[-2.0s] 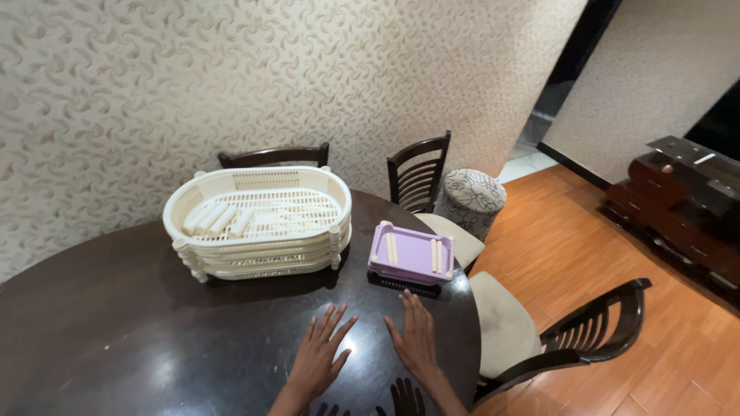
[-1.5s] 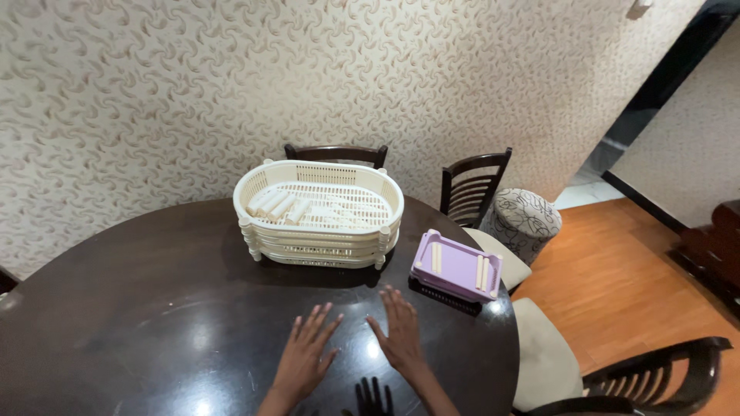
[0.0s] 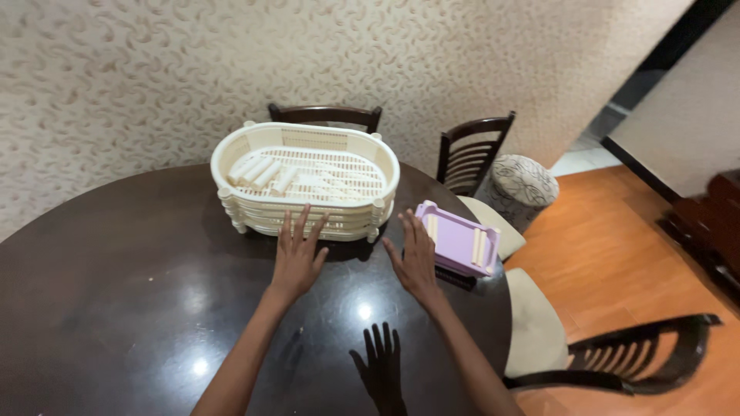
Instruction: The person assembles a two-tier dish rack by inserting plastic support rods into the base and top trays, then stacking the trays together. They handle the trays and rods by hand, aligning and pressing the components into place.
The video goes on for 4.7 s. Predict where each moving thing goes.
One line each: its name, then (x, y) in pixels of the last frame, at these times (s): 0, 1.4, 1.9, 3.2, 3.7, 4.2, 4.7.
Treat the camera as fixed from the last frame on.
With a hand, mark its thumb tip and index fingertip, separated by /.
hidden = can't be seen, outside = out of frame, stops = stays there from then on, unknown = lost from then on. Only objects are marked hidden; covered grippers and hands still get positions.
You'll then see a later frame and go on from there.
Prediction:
cream oval slotted tray: (305, 171) (306, 164) (301, 164) (307, 176) (309, 174) (302, 178) (287, 146)
left hand: (327, 250)/(326, 214) (299, 218)/(295, 209) (285, 218)/(289, 206) (212, 207)/(200, 201) (219, 216)/(201, 206) (246, 245)/(234, 241) (237, 233)/(223, 223)
right hand: (384, 242)/(403, 215) (346, 221)/(358, 208) (347, 216)/(358, 209) (355, 223)/(361, 215) (357, 225)/(363, 222) (370, 207)/(377, 197) (378, 175)/(376, 172)

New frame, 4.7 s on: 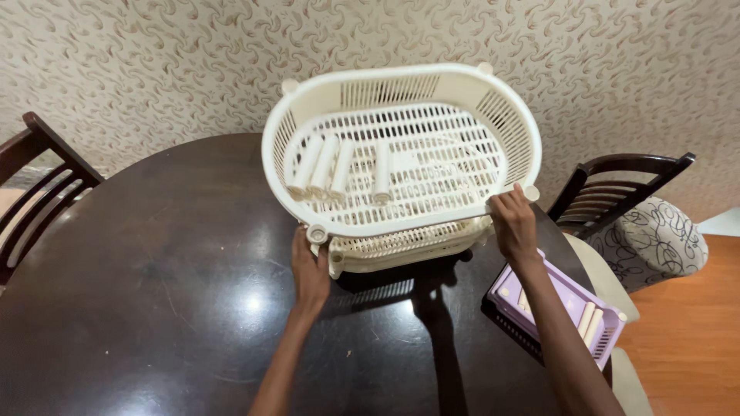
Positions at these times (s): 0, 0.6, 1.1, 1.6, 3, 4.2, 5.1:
cream oval slotted tray: (400, 154) (394, 285) (341, 402) outside outside outside (253, 411)
white plastic support rod: (324, 165) (324, 165) (324, 165) (324, 165) outside (428, 402) (421, 406)
white plastic support rod: (305, 165) (305, 165) (305, 165) (305, 165) (313, 415) (417, 388) outside
white plastic support rod: (341, 169) (341, 169) (341, 169) (341, 169) (331, 415) (441, 393) (435, 399)
white plastic support rod: (382, 172) (382, 172) (382, 172) (382, 172) outside (455, 395) (457, 403)
left hand: (323, 238)/(311, 222) (277, 367)/(266, 340) outside outside (325, 395)/(317, 385) (420, 395)/(408, 360) outside
right hand: (493, 209)/(493, 205) (490, 368)/(484, 359) outside outside (323, 408)/(335, 389) (442, 380)/(463, 375) outside

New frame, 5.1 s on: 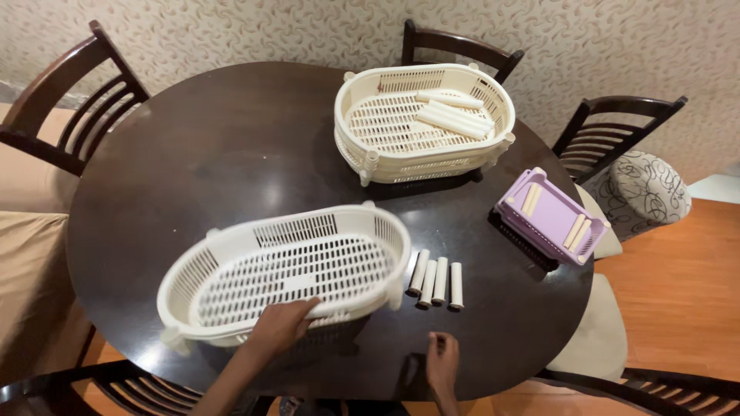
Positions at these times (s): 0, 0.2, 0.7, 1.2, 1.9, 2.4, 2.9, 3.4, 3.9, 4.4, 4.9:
cream oval slotted tray: (287, 278) (290, 268) (299, 239) (298, 238) (283, 220) (272, 222) (260, 225) (272, 223) (284, 229) (278, 229) (276, 226)
white plastic support rod: (428, 282) (428, 282) (428, 282) (428, 282) (430, 282) (434, 284) (440, 308) (445, 283) (346, 313) (321, 310) (303, 312)
left hand: (307, 319)/(316, 299) (321, 273)/(315, 259) (291, 177)/(289, 178) (307, 313)/(307, 299) (278, 309)/(277, 307) (263, 309)/(265, 304) (236, 306)/(250, 299) (248, 302)/(259, 300) (278, 301)/(286, 293) (257, 308)/(270, 302) (243, 296)/(265, 298)
right hand: (431, 332)/(434, 335) (388, 324)/(385, 329) (310, 352)/(330, 303) (334, 316)/(339, 295) (421, 296)/(434, 296) (426, 292)/(436, 296) (446, 336)/(441, 312) (449, 319)/(447, 296) (357, 331)/(372, 322) (335, 323)/(335, 300) (318, 320)/(316, 301)

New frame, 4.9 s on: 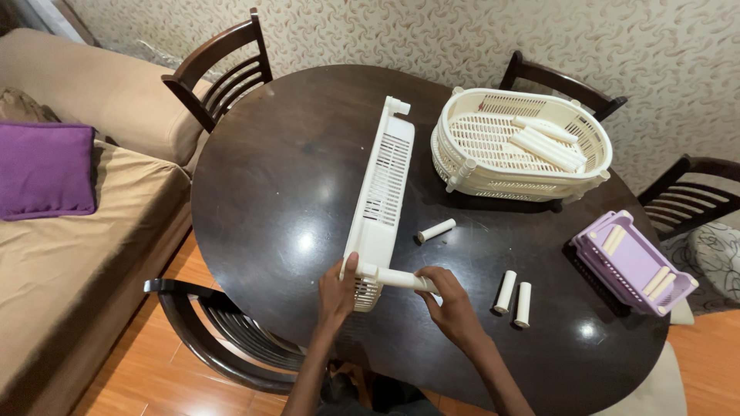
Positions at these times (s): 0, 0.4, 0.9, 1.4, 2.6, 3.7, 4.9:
white plastic support rod: (408, 281) (413, 273) (409, 285) (405, 283) (408, 293) (399, 284) (385, 277)
left hand: (350, 257)/(358, 266) (359, 258)/(365, 259) (349, 257)/(360, 260) (353, 257)/(361, 256) (367, 261)/(368, 269) (353, 256)/(361, 262) (341, 255)/(352, 267)
right hand: (414, 293)/(416, 276) (420, 289)/(422, 270) (414, 301)/(416, 282) (400, 294)/(412, 274) (403, 268)/(411, 300) (393, 296)/(403, 284) (395, 288)/(402, 285)

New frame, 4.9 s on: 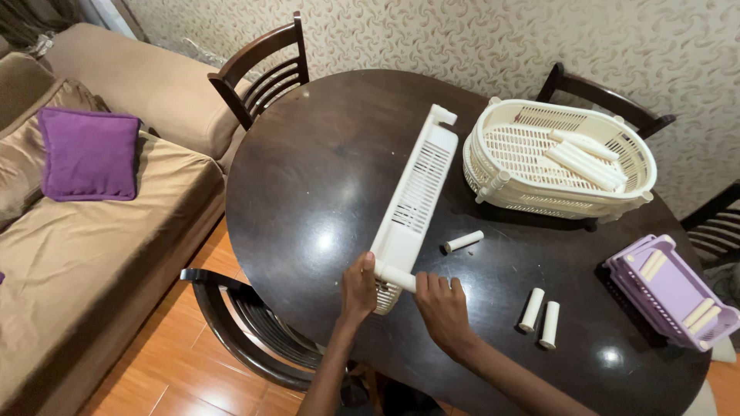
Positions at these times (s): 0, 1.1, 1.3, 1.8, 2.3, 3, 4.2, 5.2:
cream oval slotted tray: (415, 208) (405, 202) (406, 207) (402, 167) (405, 163) (421, 176) (398, 167) (370, 180)
white plastic support rod: (413, 283) (413, 278) (413, 285) (405, 288) (400, 289) (410, 289) (425, 265) (418, 268)
white plastic support rod: (464, 242) (464, 242) (464, 242) (464, 242) (464, 242) (464, 242) (464, 242) (476, 255)
left hand: (368, 258)/(377, 270) (371, 262)/(382, 259) (374, 244)/(384, 254) (387, 209)/(390, 217) (384, 255)/(381, 250) (397, 287)/(387, 267) (388, 244)/(392, 231) (355, 274)/(366, 267)
right hand: (419, 294)/(426, 292) (413, 290)/(417, 287) (415, 293)/(421, 291) (422, 291)/(427, 287) (403, 299)/(410, 284) (392, 278)/(429, 230) (439, 259)/(442, 260) (456, 264)/(458, 260)

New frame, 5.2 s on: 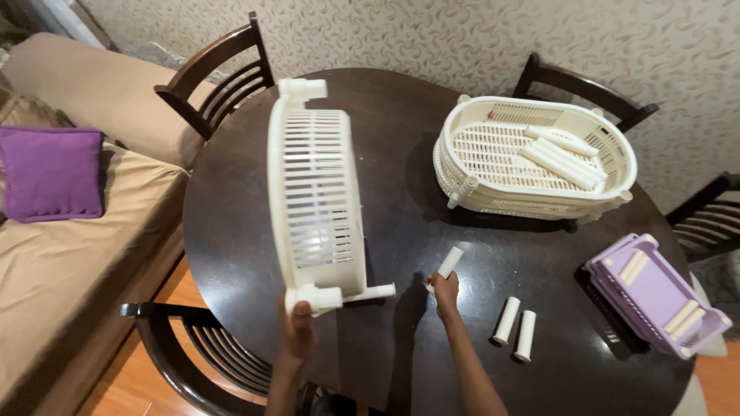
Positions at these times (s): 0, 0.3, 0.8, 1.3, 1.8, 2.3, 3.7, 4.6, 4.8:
cream oval slotted tray: (317, 199) (310, 194) (346, 193) (352, 195) (350, 195) (348, 190) (355, 186) (342, 183) (339, 183)
white plastic support rod: (373, 292) (375, 293) (365, 309) (346, 315) (345, 320) (346, 320) (344, 311) (349, 308) (351, 308)
white plastic support rod: (445, 268) (463, 278) (453, 287) (403, 303) (378, 286) (371, 285) (377, 287) (369, 282) (364, 277)
left hand: (299, 307)/(319, 292) (296, 288)/(315, 263) (320, 279)/(341, 254) (337, 266)/(355, 243) (322, 252)/(345, 235) (316, 253)/(341, 235) (318, 258)/(344, 238) (309, 258)/(339, 240) (306, 258)/(337, 244)
right hand: (430, 274)/(433, 269) (443, 277)/(456, 265) (435, 289)/(446, 271) (406, 299)/(420, 280) (387, 281)/(407, 260) (391, 278)/(405, 263) (393, 269)/(409, 284) (390, 263)/(396, 270) (379, 265)/(386, 254)

